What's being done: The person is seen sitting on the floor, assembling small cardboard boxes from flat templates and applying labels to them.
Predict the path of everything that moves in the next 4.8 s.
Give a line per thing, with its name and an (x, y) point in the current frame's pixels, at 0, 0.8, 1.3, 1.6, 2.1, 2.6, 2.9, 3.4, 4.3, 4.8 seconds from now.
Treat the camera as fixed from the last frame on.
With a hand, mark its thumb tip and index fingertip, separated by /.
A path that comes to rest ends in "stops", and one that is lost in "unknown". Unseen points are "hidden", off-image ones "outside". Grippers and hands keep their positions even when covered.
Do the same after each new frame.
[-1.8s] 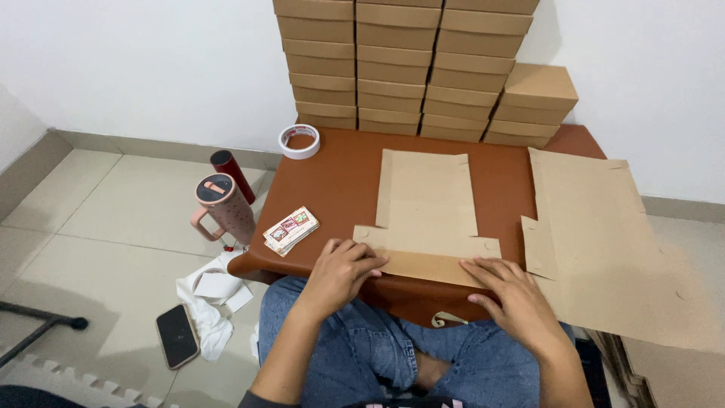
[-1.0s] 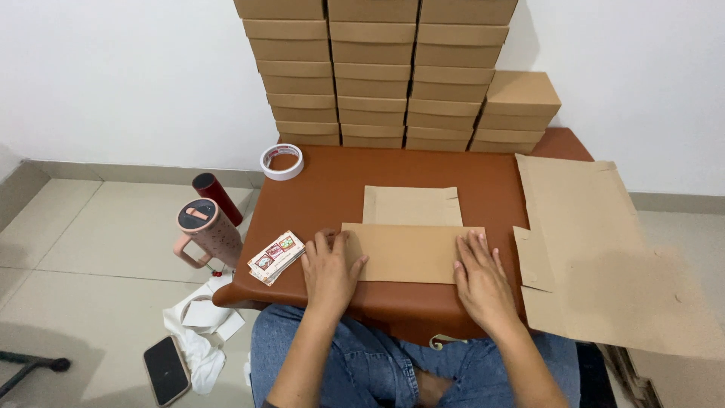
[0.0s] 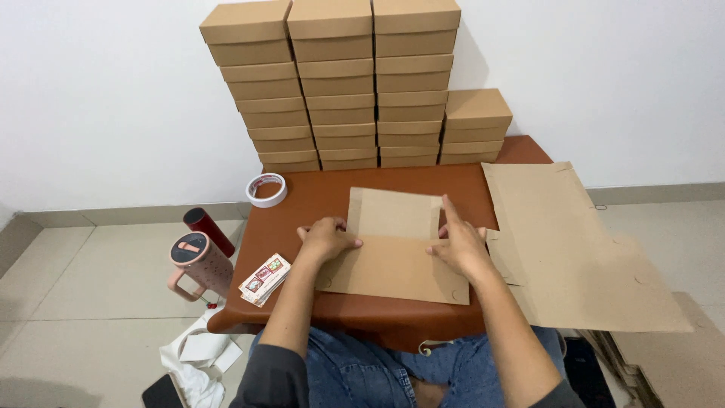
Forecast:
brown cardboard box template: (394, 249) (388, 260) (390, 262) (393, 269) (390, 266) (395, 268) (394, 269) (389, 273) (355, 242) (369, 231)
left hand: (355, 245)/(345, 233) (347, 276)/(341, 270) (347, 274)/(330, 251) (347, 276)/(329, 239) (350, 254)/(357, 231) (348, 253)/(339, 229) (342, 257)/(345, 233) (349, 245)/(345, 235) (263, 228)/(259, 230) (347, 257)/(349, 239)
right hand: (430, 252)/(448, 200) (432, 268)/(439, 259) (372, 299)/(381, 266) (379, 284)/(370, 278) (423, 254)/(406, 225) (370, 263)/(360, 239) (377, 263)/(369, 240) (411, 299)/(413, 275) (383, 299)/(376, 294) (444, 259)/(443, 248)

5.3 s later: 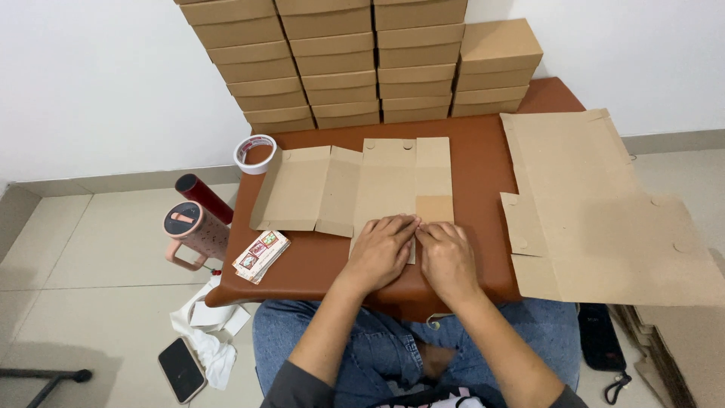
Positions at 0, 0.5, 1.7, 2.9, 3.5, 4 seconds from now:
brown cardboard box template: (368, 193) (361, 189) (359, 176) (384, 217) (372, 216) (364, 212)
left hand: (408, 245)/(418, 225) (362, 247)/(370, 226) (377, 241)/(348, 214) (359, 258)/(340, 227) (386, 257)/(367, 224) (394, 260)/(376, 219)
right hand: (429, 241)/(417, 235) (417, 255)/(431, 227) (420, 212)/(416, 183) (450, 294)/(445, 268) (419, 274)/(455, 231) (406, 281)/(403, 247)

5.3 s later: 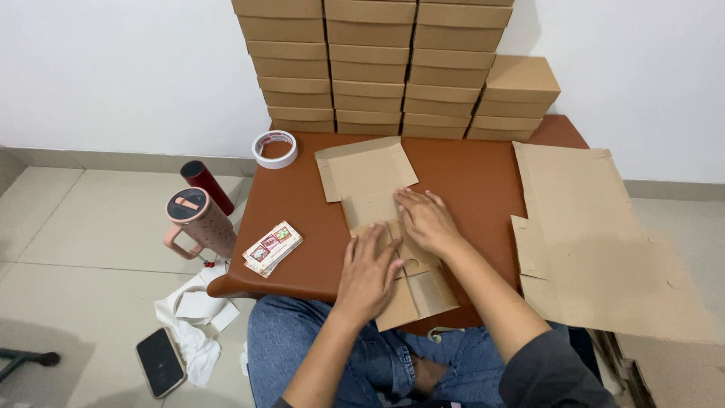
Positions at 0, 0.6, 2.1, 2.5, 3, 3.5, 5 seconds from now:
brown cardboard box template: (381, 222) (387, 220) (387, 231) (407, 209) (415, 209) (402, 210) (389, 215)
left hand: (399, 257)/(396, 235) (375, 211)/(340, 172) (345, 278)/(382, 245) (404, 247)/(424, 209) (412, 252)/(416, 250) (433, 263)/(432, 270) (437, 265)/(429, 277)
right hand: (408, 214)/(397, 198) (410, 208)/(420, 169) (444, 298)/(459, 281) (494, 235)/(495, 216) (469, 281)/(476, 281) (450, 258)/(447, 257) (452, 258)/(448, 264)

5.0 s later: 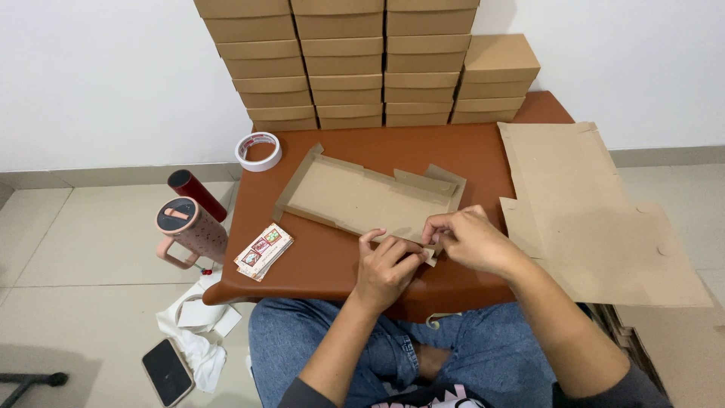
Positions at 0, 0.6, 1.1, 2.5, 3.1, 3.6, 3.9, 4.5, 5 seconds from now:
brown cardboard box template: (372, 204) (367, 200) (402, 210) (403, 206) stops
left hand: (424, 249)/(418, 262) (420, 250)/(421, 247) (364, 255)/(375, 263) (362, 275)/(360, 269) (366, 266)/(363, 270) (384, 287)/(381, 263) (380, 281)/(375, 268) (359, 270)/(363, 268) (387, 246)/(386, 245)
right hand: (439, 241)/(436, 247) (433, 240)/(420, 242) (483, 269)/(473, 269) (396, 278)/(391, 279) (385, 275)/(389, 283) (385, 270)/(389, 269) (384, 256)/(376, 253) (407, 233)/(401, 232) (439, 230)/(435, 229)

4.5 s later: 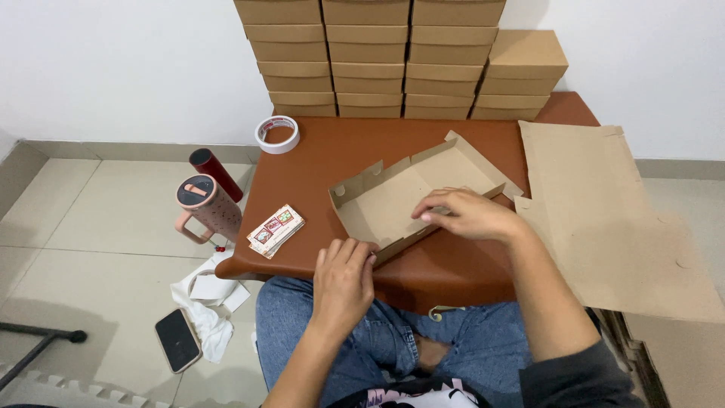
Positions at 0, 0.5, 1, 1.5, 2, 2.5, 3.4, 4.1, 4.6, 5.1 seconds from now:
brown cardboard box template: (416, 197) (420, 195) (407, 199) (418, 202) (420, 203) (418, 203) (412, 201) (411, 198) (413, 198) (429, 219)
left hand: (373, 257)/(377, 255) (402, 236)/(400, 235) (409, 246)/(412, 246) (409, 244)/(403, 257) (411, 245)/(407, 259) (411, 246)/(406, 258) (407, 241)/(405, 253) (403, 238)/(404, 239) (413, 240)/(409, 225) (350, 242)/(382, 232)
right hand: (423, 225)/(417, 224) (454, 226)/(451, 224) (440, 225)/(443, 224) (417, 234)/(425, 238) (418, 237)/(421, 240) (420, 232)/(420, 236) (417, 235)/(421, 237) (424, 227)/(418, 232) (429, 237)/(423, 236) (477, 209)/(465, 204)

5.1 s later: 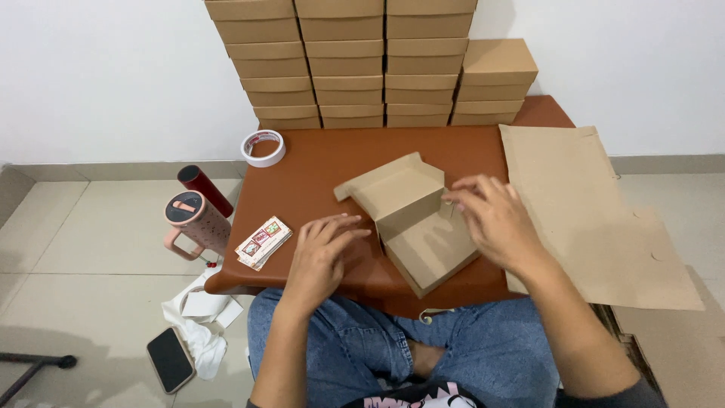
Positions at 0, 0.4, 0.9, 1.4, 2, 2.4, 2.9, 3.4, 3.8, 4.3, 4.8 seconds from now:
brown cardboard box template: (413, 221) (410, 213) (399, 212) (402, 213) (400, 212) (403, 212) (401, 211) (396, 216) (389, 214) (392, 215) (395, 217)
left hand: (337, 247)/(368, 236) (382, 249)/(382, 246) (368, 239)/(363, 240) (392, 237)/(389, 235) (394, 238)/(388, 238) (392, 232)/(385, 237) (392, 230)/(389, 232) (394, 259)/(388, 244) (394, 255)/(389, 243) (398, 245)/(391, 246) (371, 279)/(364, 266)
right hand: (458, 209)/(448, 205) (412, 260)/(406, 255) (433, 251)/(424, 253) (403, 253)/(402, 258) (397, 258)/(403, 267) (394, 256)/(399, 262) (408, 257)/(409, 254) (409, 235)/(398, 230) (405, 241)/(396, 238) (415, 240)/(405, 246) (441, 229)/(433, 226)

